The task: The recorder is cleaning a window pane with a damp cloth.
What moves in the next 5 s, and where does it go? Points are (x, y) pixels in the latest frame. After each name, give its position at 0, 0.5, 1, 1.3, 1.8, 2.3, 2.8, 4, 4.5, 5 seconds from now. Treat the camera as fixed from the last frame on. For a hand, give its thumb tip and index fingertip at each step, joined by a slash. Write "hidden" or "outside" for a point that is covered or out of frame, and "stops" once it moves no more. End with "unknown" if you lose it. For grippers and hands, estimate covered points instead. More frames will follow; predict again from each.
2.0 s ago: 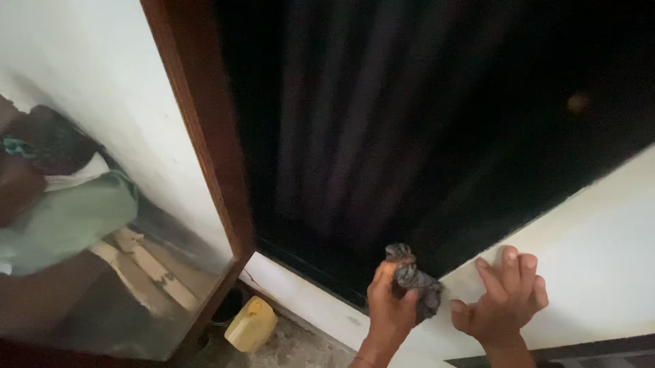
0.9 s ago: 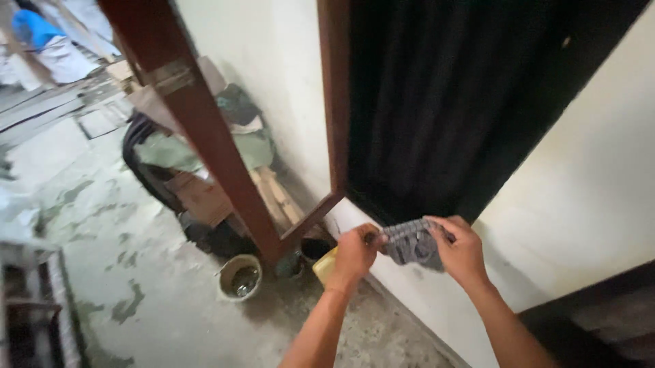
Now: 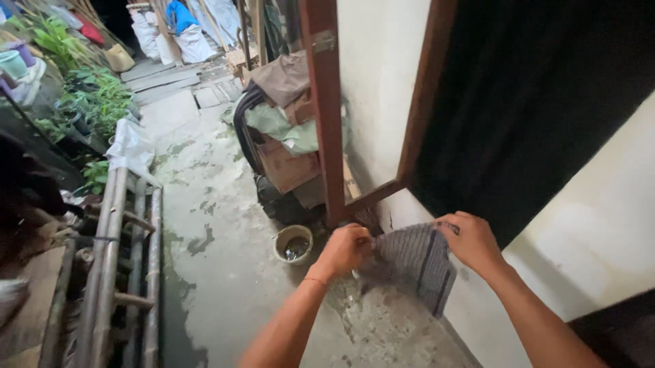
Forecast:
gray striped cloth: (409, 262) (360, 282) (292, 323) (255, 326) outside outside (144, 367) outside outside outside
left hand: (369, 244)/(365, 242) (307, 273)/(316, 266) (236, 302)/(238, 297) (193, 326)/(194, 325) outside outside outside outside outside outside
right hand: (439, 228)/(433, 225) (399, 264)/(394, 264) (318, 302)/(325, 301) (294, 287)/(296, 280) (252, 348)/(244, 351) (221, 340)/(224, 343) (186, 292)/(190, 293) outside/(68, 367) outside outside

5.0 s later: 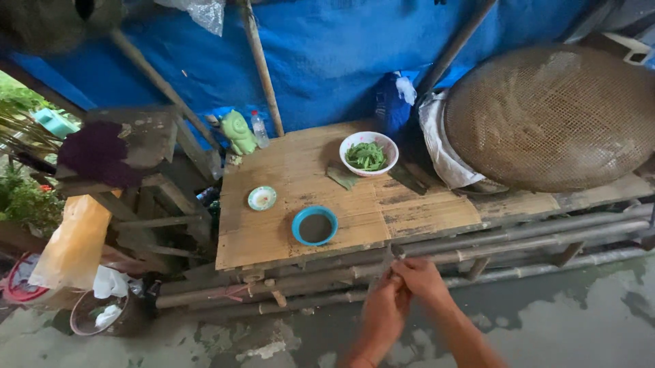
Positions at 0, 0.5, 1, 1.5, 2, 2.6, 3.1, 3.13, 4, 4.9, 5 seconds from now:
gray striped cloth: (390, 262) (388, 277) (387, 264) (376, 260) (363, 227) (335, 221) (316, 230) (314, 231) (330, 217) (325, 206) (323, 205)
left hand: (404, 278)/(413, 272) (377, 280)/(381, 260) (366, 255)/(355, 246) (341, 223)/(356, 230) (333, 214)/(331, 205) (311, 224)/(307, 212) (300, 233)/(296, 230) (299, 232)/(296, 232) (307, 205)/(308, 208) (328, 223)/(328, 211) (327, 226)/(327, 216)
right hand: (394, 257)/(393, 273) (391, 264)/(388, 261) (426, 251)/(423, 249) (417, 229)/(396, 243) (390, 214)/(394, 230) (353, 211)/(359, 208) (336, 229)/(338, 222) (336, 227)/(339, 218) (348, 213)/(346, 216) (329, 210)/(337, 211) (329, 207)/(339, 197)

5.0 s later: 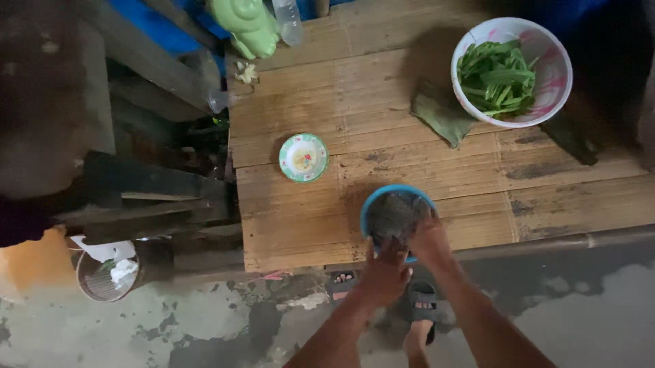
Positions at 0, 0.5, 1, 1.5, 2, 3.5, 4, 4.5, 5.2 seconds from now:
gray striped cloth: (394, 217) (390, 213) (392, 219) (389, 221) (394, 222) (388, 234) (385, 232) (384, 231) (389, 236)
left hand: (408, 269)/(404, 245) (387, 250)/(388, 228) (394, 263)/(388, 262) (401, 254)/(400, 247) (400, 254)/(402, 254) (374, 260)/(372, 245) (375, 253)/(361, 231) (374, 256)/(359, 231) (390, 249)/(369, 227)
right hand: (406, 222)/(424, 199) (399, 239)/(392, 202) (396, 247)/(397, 207) (406, 246)/(406, 216) (408, 222)/(415, 209) (396, 239)/(400, 216) (387, 234)/(395, 208) (387, 212)/(392, 214) (412, 204)/(414, 211)

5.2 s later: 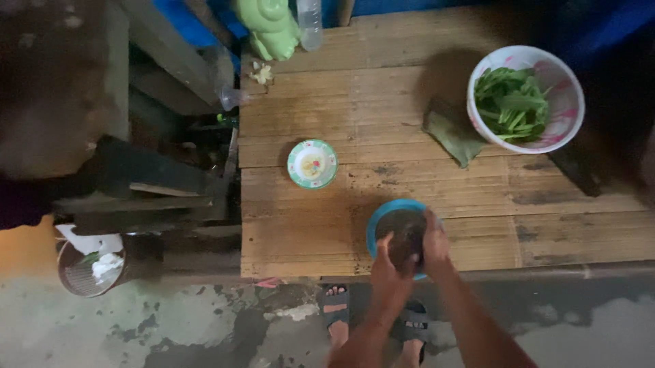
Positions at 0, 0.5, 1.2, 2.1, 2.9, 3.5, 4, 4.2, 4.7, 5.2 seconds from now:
gray striped cloth: (405, 242) (411, 245) (411, 251) (426, 241) hidden hidden hidden hidden hidden (433, 250)
left hand: (412, 255)/(390, 233) (401, 245)/(394, 234) (403, 261)/(399, 251) (422, 230)/(415, 210) (414, 217)/(413, 213) (406, 204)/(409, 208) (409, 208)/(417, 202) (429, 215)/(429, 200) (413, 211)/(416, 209) (416, 222)/(415, 207)
right hand: (426, 212)/(424, 219) (416, 247)/(425, 235) (411, 248)/(414, 244) (436, 233)/(424, 229) (431, 234)/(417, 222) (407, 252)/(417, 237) (429, 231)/(411, 238) (442, 228)/(416, 227) (438, 234)/(416, 234) (441, 259)/(444, 234)

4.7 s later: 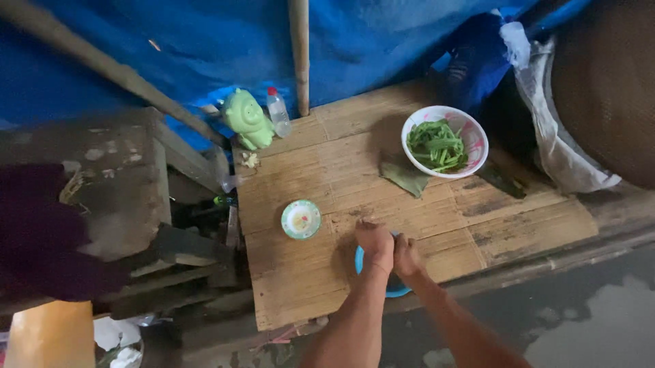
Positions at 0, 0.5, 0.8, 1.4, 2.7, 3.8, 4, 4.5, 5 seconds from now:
gray striped cloth: hidden (395, 242) (423, 235) (508, 284) outside outside outside outside hidden
left hand: (376, 217)/(378, 216) (375, 221)/(372, 211) (411, 228)/(404, 221) (517, 282)/(515, 252) outside unknown
right hand: (400, 231)/(384, 236) (404, 248)/(401, 227) (436, 230)/(431, 229) (552, 257)/(522, 255) outside unknown

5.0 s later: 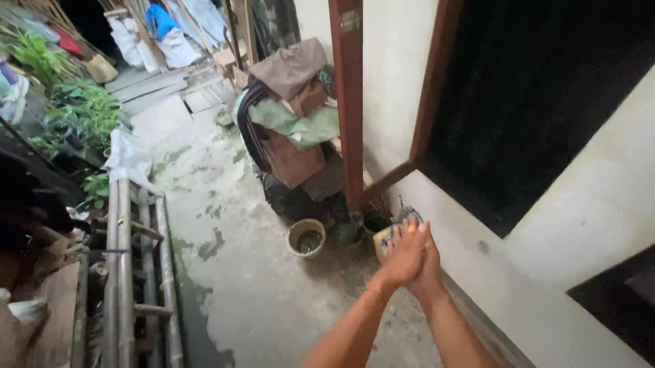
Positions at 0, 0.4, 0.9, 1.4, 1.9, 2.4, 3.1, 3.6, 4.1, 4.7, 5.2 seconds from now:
gray striped cloth: (405, 223) (401, 204) (403, 135) (395, 137) (397, 65) (400, 147) (418, 73) (389, 159) (415, 74) (392, 131) (406, 111)
left hand: (422, 225)/(411, 214) (400, 221)/(403, 214) (350, 147)/(343, 141) (349, 134)/(352, 136) (344, 135)/(349, 136) (347, 135)/(351, 137) (347, 136)/(353, 140) (344, 138)/(350, 144) (346, 140)/(351, 142) stops
right hand: (428, 223)/(407, 212) (422, 192)/(403, 195) (427, 124)/(408, 121) (395, 133)/(410, 132) (389, 70)/(411, 56) (410, 136)/(418, 141) (423, 71)/(437, 58) (391, 148)/(401, 158) (422, 72)/(431, 63) (384, 129)/(399, 130) (410, 106)/(423, 100)

